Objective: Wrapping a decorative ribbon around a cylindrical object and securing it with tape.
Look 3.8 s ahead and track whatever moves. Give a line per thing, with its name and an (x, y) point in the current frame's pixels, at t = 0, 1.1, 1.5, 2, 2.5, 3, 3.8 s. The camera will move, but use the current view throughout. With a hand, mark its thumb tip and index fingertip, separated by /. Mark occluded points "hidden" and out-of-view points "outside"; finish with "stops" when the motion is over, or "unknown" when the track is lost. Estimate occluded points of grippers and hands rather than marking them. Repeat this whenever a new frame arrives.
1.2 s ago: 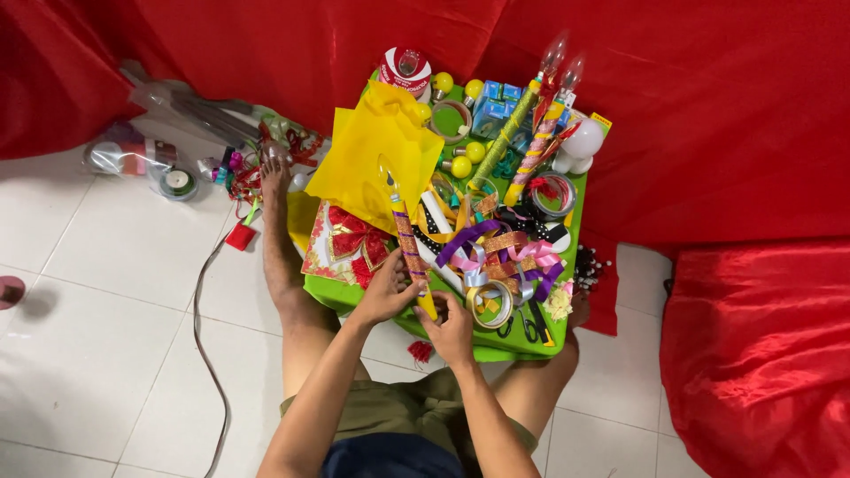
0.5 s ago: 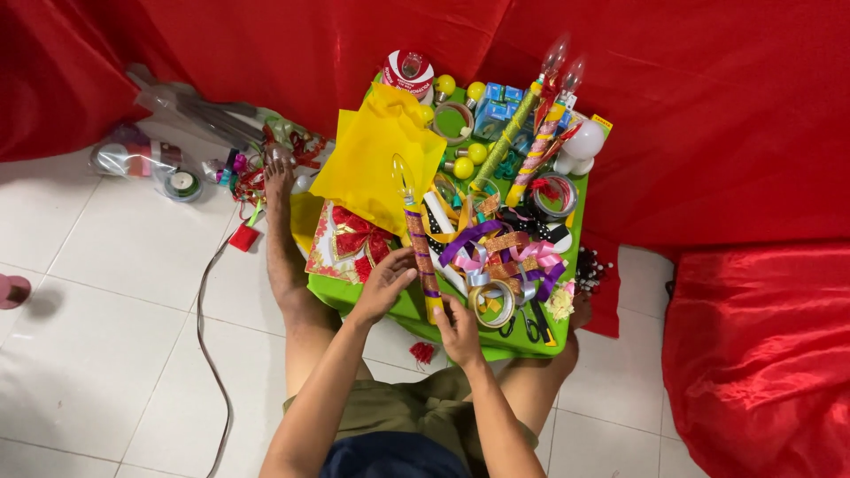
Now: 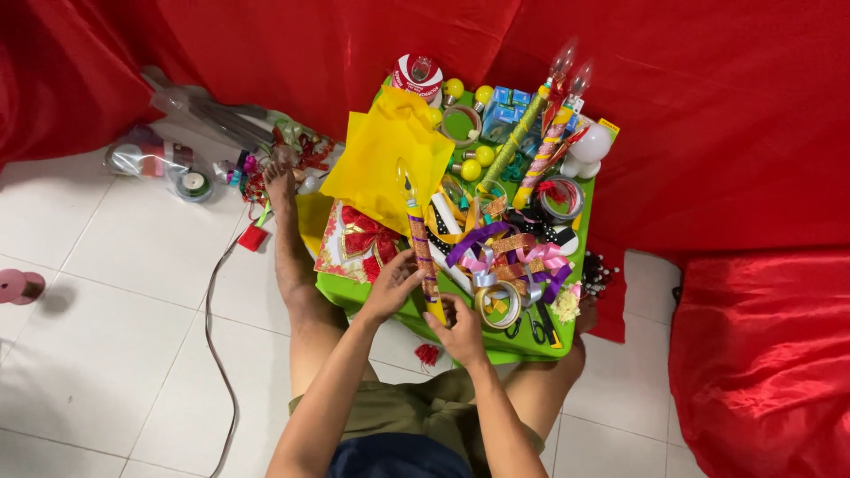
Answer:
right hand: (424, 314)/(436, 298) (431, 314)/(440, 299) (446, 308)/(437, 304) (436, 307)/(436, 303) (429, 309)/(432, 301) (427, 310)/(432, 298) (466, 312)/(466, 297)

